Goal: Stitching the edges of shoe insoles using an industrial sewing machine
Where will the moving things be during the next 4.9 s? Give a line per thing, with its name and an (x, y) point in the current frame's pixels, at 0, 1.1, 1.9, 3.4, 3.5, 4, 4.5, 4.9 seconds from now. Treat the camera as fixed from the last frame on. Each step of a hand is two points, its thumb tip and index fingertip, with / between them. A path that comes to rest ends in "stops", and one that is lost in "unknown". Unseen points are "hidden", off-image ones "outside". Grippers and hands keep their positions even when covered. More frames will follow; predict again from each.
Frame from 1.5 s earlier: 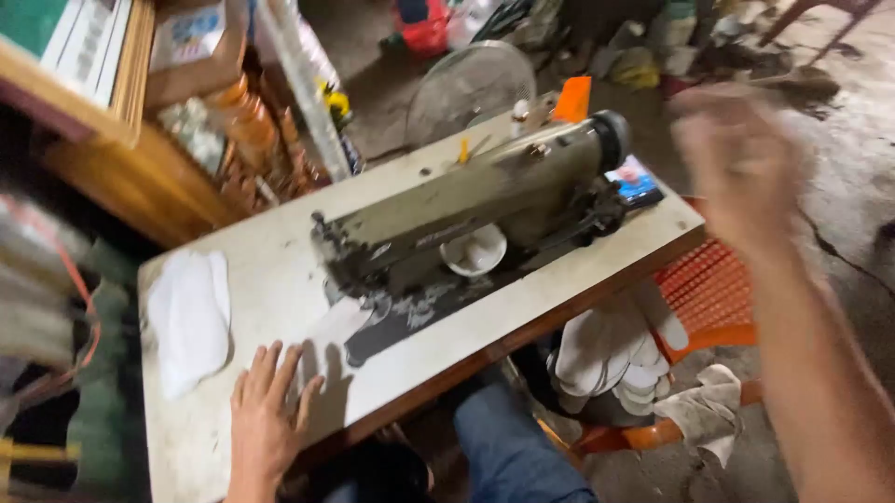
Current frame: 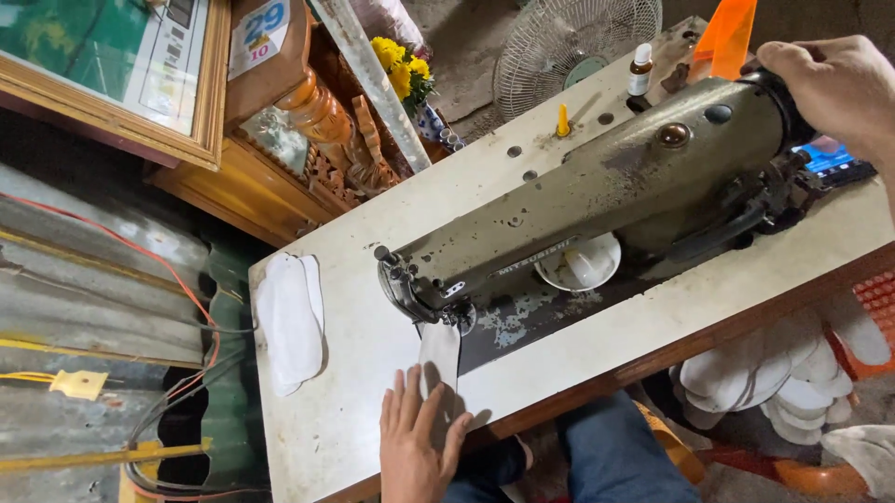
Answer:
white shoe insole: (438, 372) (414, 365) (414, 364) (419, 369) (424, 370) (440, 370) (409, 359) (399, 365)
left hand: (469, 419)/(443, 384) (421, 408)/(416, 375) (419, 407)/(414, 374) (432, 414)/(423, 379) (439, 416)/(428, 382) (466, 412)/(449, 382) (429, 388)/(396, 366) (392, 362)/(370, 360)
right hand: (768, 45)/(770, 92) (801, 54)/(763, 57) (819, 73)/(779, 55) (825, 61)/(791, 50) (803, 50)/(795, 38) (801, 69)/(789, 57) unknown

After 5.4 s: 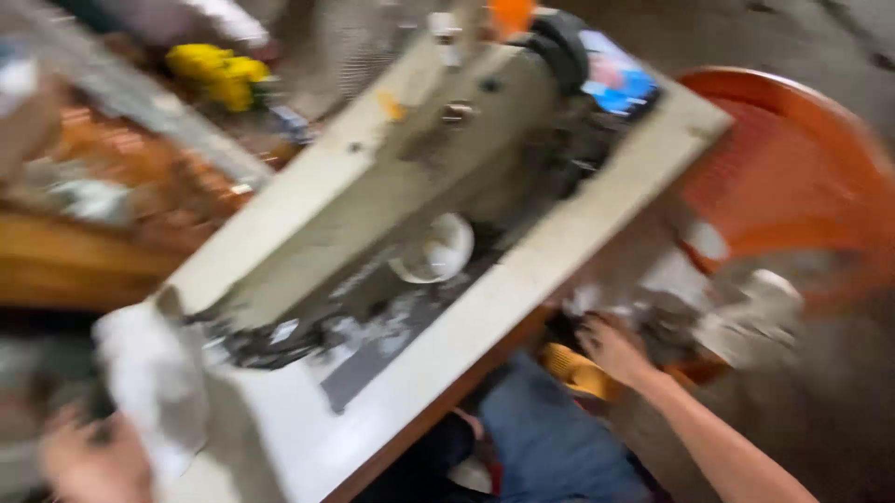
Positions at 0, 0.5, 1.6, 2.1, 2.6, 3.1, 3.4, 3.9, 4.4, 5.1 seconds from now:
white shoe insole: (157, 391) (140, 393) (139, 400) stops
white shoe insole: hidden hidden (487, 443) outside (371, 432) (370, 424) stops
black sewing machine handwheel: (559, 49) (559, 49) (559, 49) (559, 49) (559, 49) (559, 49) (576, 41) stops
left hand: (95, 409)/(87, 401) (204, 433)/(167, 434) (353, 465)/(329, 438) outside/(322, 482) (342, 434)/(342, 384) (347, 424)/(338, 377) (351, 423)/(338, 378) (349, 426)/(338, 376) (356, 423)/(339, 376) (389, 430)/(338, 376)
right hand: (578, 334)/(578, 330) (596, 318)/(593, 299) (516, 444)/(521, 454) outside (477, 428)/(458, 415) (532, 37)/(531, 15) outside (584, 9)/(548, 5) (576, 8)/(547, 1) outside/(538, 7)

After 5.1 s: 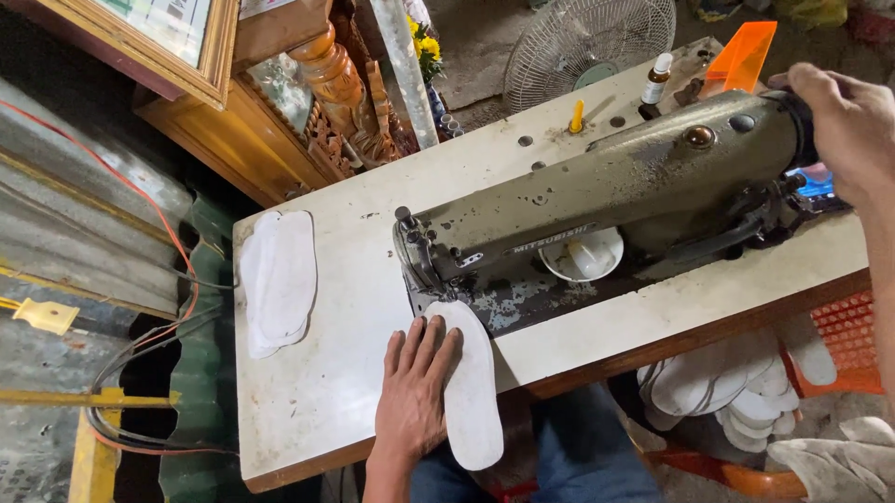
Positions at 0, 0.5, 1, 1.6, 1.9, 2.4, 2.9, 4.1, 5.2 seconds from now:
white shoe insole: (468, 384) (467, 384) (471, 383) (473, 382) (472, 381) (472, 380) (472, 382) (474, 379) (467, 352)
black sewing machine handwheel: (797, 127) (799, 128) (799, 126) (812, 121) (801, 127) (808, 122) (811, 121) stops
left hand: (482, 398)/(456, 330) (480, 395)/(455, 330) (483, 401)/(455, 332) (482, 399)/(455, 331) (484, 401)/(455, 330) (484, 400)/(455, 330) (484, 400)/(455, 330) (483, 398)/(455, 328) (461, 380)/(454, 329)
right hand: (802, 66)/(781, 81) (811, 72)/(785, 74) (814, 79)/(784, 80) (829, 96)/(809, 79) (813, 84)/(787, 77) (827, 89)/(796, 76) (831, 87)/(819, 78) (836, 87)/(815, 75) (498, 362)/(476, 346)

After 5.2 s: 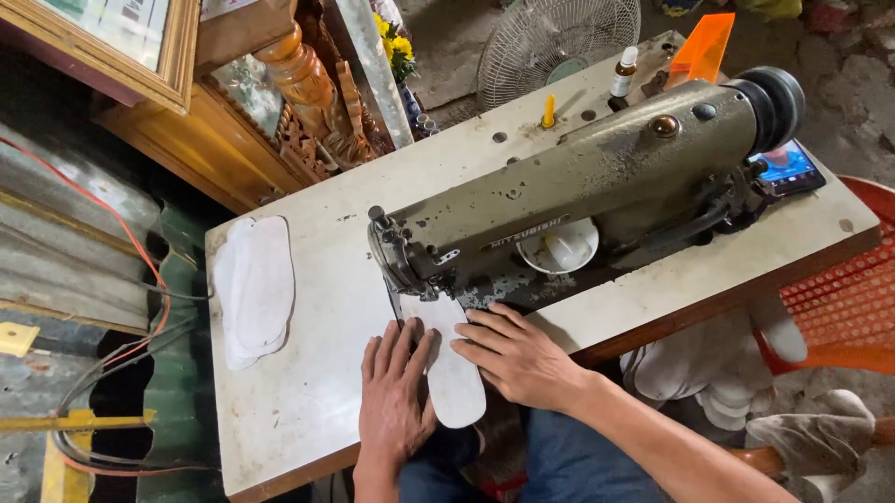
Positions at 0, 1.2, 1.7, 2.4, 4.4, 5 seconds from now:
white shoe insole: (446, 352) (439, 344) (434, 334) (433, 332) (432, 321) (432, 315)
left hand: (442, 380)/(432, 330) (437, 367)/(424, 335) (442, 370)/(424, 336) (442, 374)/(424, 339) (429, 360)/(418, 338) (402, 314)/(409, 314)
right hand: (478, 360)/(455, 345) (465, 375)/(444, 331) (461, 375)/(446, 341) (457, 376)/(442, 331) (474, 361)/(461, 336) (456, 359)/(449, 322)

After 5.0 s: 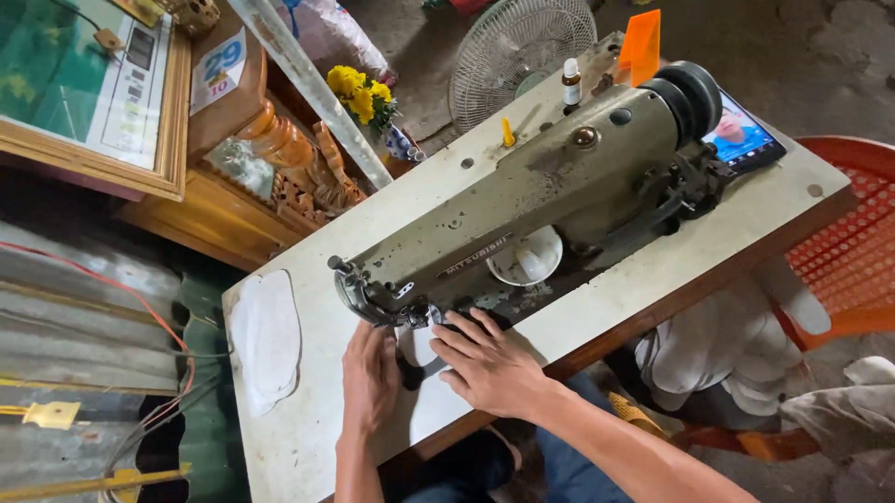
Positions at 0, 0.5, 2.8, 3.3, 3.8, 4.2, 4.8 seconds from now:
white shoe insole: (415, 335) (415, 336) (427, 363) (428, 365) (426, 365) (421, 369) (412, 361)
left hand: (388, 338)/(396, 337) (395, 322)/(392, 300) unknown
right hand: (442, 374)/(431, 340) (438, 374)/(431, 337) (448, 371)/(447, 346) (451, 367)/(448, 353) (457, 370)/(448, 349) stops

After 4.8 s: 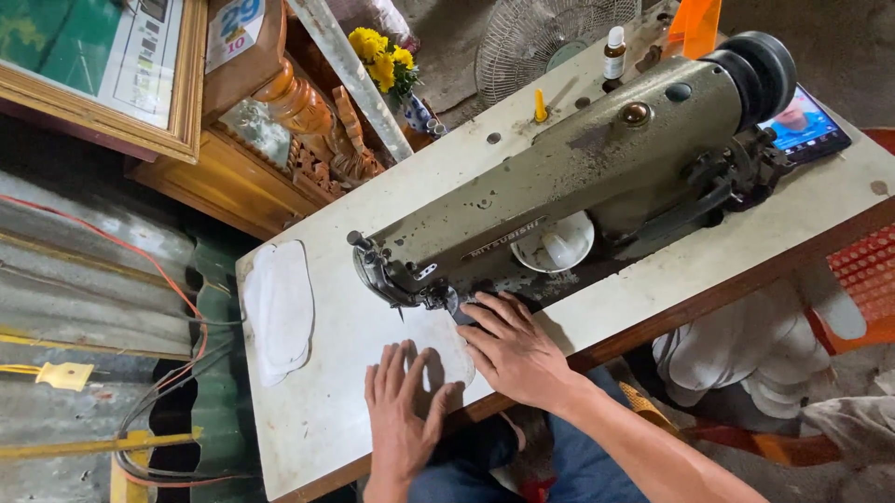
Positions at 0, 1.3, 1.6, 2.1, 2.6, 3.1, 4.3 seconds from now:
white shoe insole: (427, 344) (428, 336) (429, 336) (431, 332) (433, 324) (435, 322) (410, 332)
left hand: (451, 386)/(426, 348) (434, 359)/(412, 317) (435, 357)/(414, 317) (411, 324)/(409, 301) (414, 319)/(405, 300) (419, 311)/(411, 312) (410, 366)/(396, 342)

